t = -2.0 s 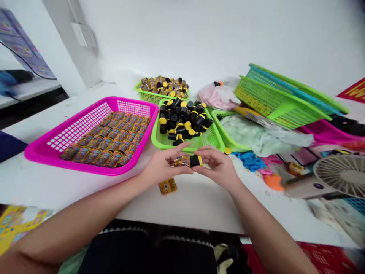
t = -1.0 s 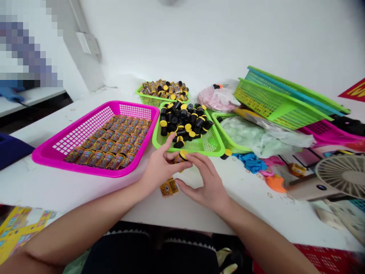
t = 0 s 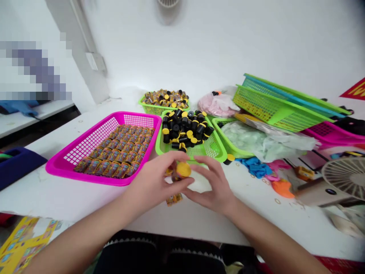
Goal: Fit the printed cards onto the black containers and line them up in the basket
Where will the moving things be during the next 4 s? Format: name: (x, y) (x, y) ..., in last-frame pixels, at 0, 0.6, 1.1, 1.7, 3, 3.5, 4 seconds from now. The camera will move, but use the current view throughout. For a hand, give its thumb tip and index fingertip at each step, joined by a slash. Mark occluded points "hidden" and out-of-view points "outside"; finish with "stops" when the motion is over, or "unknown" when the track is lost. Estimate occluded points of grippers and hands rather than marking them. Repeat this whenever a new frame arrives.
black container with yellow lid: (182, 171) (151, 120) hidden hidden hidden hidden hidden
black container with yellow lid: hidden (185, 149) (211, 139) (207, 144) (200, 158) stops
yellow printed card sleeve: (179, 174) (151, 121) hidden hidden hidden hidden hidden
yellow printed card sleeve: hidden hidden hidden (180, 236) (183, 160) (185, 159) (187, 161)
left hand: (189, 177)/(187, 160) (155, 119)/(151, 119) (159, 120)/(160, 116) (176, 257)/(192, 239) (185, 157)/(186, 148) (183, 157)/(188, 159) (185, 159)/(190, 162)
right hand: (186, 183)/(192, 162) (186, 155)/(181, 151) (208, 139)/(210, 128) (203, 146)/(203, 137) (203, 159)/(205, 151) (204, 151)/(200, 151) (203, 147)/(199, 152)

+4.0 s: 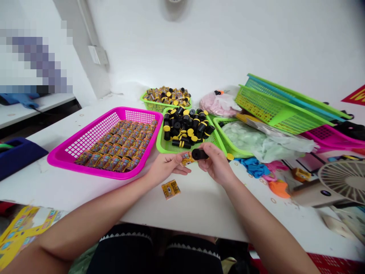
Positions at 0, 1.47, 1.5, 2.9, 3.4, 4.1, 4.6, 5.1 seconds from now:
black container with yellow lid: (200, 154) (178, 157) (175, 156) (138, 108) hidden hidden hidden hidden
black container with yellow lid: hidden hidden hidden hidden (187, 141) (204, 146) (202, 147) (207, 149)
yellow printed card sleeve: (187, 158) (176, 158) (173, 157) (137, 108) hidden hidden hidden hidden
yellow printed card sleeve: hidden hidden hidden hidden hidden (170, 222) (175, 185) (186, 155)
left hand: (185, 156)/(190, 159) (188, 162)/(177, 150) (188, 161)/(176, 148) (144, 114)/(143, 110) (152, 121)/(149, 121) (164, 239)/(173, 226) (172, 194)/(183, 191) (197, 154)/(191, 148)
right hand: (203, 145)/(200, 150) (188, 165)/(189, 151) (183, 169)/(186, 151) (177, 150)/(173, 140) (182, 140)/(179, 136) (202, 151)/(204, 141) (202, 152)/(201, 143) (208, 156)/(208, 145)

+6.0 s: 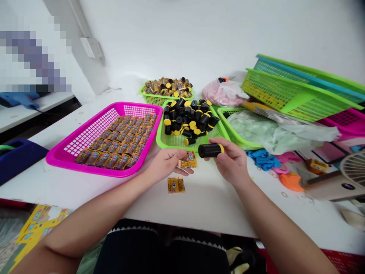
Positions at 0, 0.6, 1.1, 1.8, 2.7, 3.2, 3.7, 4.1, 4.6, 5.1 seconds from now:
black container with yellow lid: (210, 150) (199, 158) (191, 162) (185, 163) (183, 163) (184, 169) (182, 173) (178, 169) hidden hidden
black container with yellow lid: hidden hidden hidden hidden hidden hidden hidden hidden (194, 140) (213, 136)
yellow printed card sleeve: (187, 157) (192, 160) (186, 166) (186, 168) (182, 166) (182, 171) (180, 175) (176, 171) hidden hidden
left hand: (191, 149)/(193, 161) (194, 164)/(197, 148) (193, 173)/(202, 144) (195, 168)/(177, 129) (198, 172)/(192, 142) (196, 181)/(195, 144) (195, 186)/(200, 145) (186, 174)/(180, 169) (144, 109)/(142, 109) (149, 109)/(146, 107)
right hand: (217, 154)/(212, 141) (203, 163)/(199, 147) (188, 164)/(194, 165) (188, 171)/(182, 157) (184, 173)/(183, 157) (181, 186)/(180, 170) (183, 186)/(179, 178) (187, 179)/(187, 163) (194, 144)/(186, 138) (206, 142)/(213, 132)

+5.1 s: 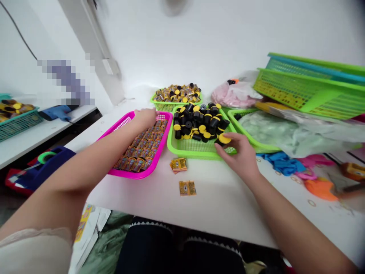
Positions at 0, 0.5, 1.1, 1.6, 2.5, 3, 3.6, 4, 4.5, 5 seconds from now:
black container with yellow lid: (223, 141) (221, 144) (222, 144) (215, 148) (208, 161) (196, 162) (199, 162) (191, 158) (194, 169) (190, 171)
yellow printed card sleeve: hidden (193, 202) (193, 183) (197, 157) (196, 161) (192, 163) (194, 163) (188, 159) (191, 172) (189, 173)
left hand: (160, 117)/(157, 115) (200, 231)/(195, 203) (184, 187)/(192, 185) (203, 149)/(197, 152) (195, 157)/(190, 175) (202, 169)/(200, 139) (199, 169)/(207, 152) (202, 166)/(188, 136) (205, 183)/(198, 148) (202, 181)/(190, 137)
right hand: (216, 146)/(223, 136) (218, 148)/(216, 136) (219, 149)/(216, 138) (218, 154)/(217, 142) (211, 153)/(207, 162) (201, 165)/(202, 158) (204, 166)/(200, 158) (193, 177)/(199, 152) (193, 183)/(192, 162) (192, 182)/(187, 169)

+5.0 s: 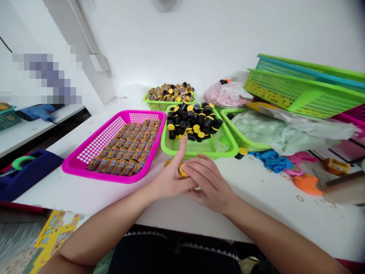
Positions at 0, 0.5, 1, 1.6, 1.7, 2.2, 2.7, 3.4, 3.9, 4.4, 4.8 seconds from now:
black container with yellow lid: (184, 172) (185, 165) (130, 110) hidden hidden hidden hidden hidden hidden hidden hidden
black container with yellow lid: hidden hidden hidden (209, 135) (216, 135) (213, 144) (216, 140) (207, 159) (203, 161) (194, 166) (191, 164)
yellow printed card sleeve: (182, 174) (183, 169) (131, 113) hidden hidden hidden hidden hidden hidden hidden hidden
yellow printed card sleeve: hidden hidden hidden hidden hidden (184, 219) (188, 187) (194, 165) (189, 165) stops
left hand: (196, 181)/(184, 136) (194, 175)/(188, 152) (136, 112)/(135, 111) (146, 111)/(146, 106) (163, 128)/(170, 116) (180, 244)/(191, 225) (186, 191)/(194, 183) (192, 167)/(195, 140) (199, 171)/(180, 135) (195, 173)/(199, 145) (198, 171)/(177, 134)
right hand: (187, 183)/(180, 170) (188, 177)/(186, 162) (199, 140)/(197, 135) (205, 136)/(206, 129) (215, 136)/(216, 128) (212, 147)/(211, 141) (217, 147)/(219, 134) (213, 154)/(207, 149) (207, 165)/(205, 154) (192, 171)/(194, 164) (193, 181)/(196, 157)

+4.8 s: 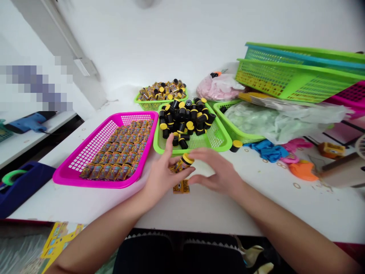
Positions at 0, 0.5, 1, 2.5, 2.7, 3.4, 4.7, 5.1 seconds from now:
black container with yellow lid: (183, 163) (182, 166) (177, 169) hidden hidden hidden hidden hidden
black container with yellow lid: hidden hidden hidden (203, 135) (203, 137) (201, 141) (195, 156) (182, 163)
yellow printed card sleeve: (180, 165) (182, 170) (176, 172) hidden hidden hidden hidden hidden
yellow printed card sleeve: hidden hidden hidden hidden hidden (183, 195) (179, 159) (178, 165)
left hand: (191, 169)/(167, 133) (193, 172)/(165, 135) (191, 179)/(181, 145) (130, 117)/(129, 119) (160, 149)/(167, 146) (183, 207)/(189, 204) (189, 162)/(189, 165) (190, 171)/(184, 146)
right hand: (186, 179)/(187, 155) (185, 177)/(180, 162) (179, 183)/(176, 167) (199, 140)/(199, 129) (201, 142)/(199, 132) (201, 146)/(197, 137) (190, 159)/(192, 151) (187, 167)/(185, 153)

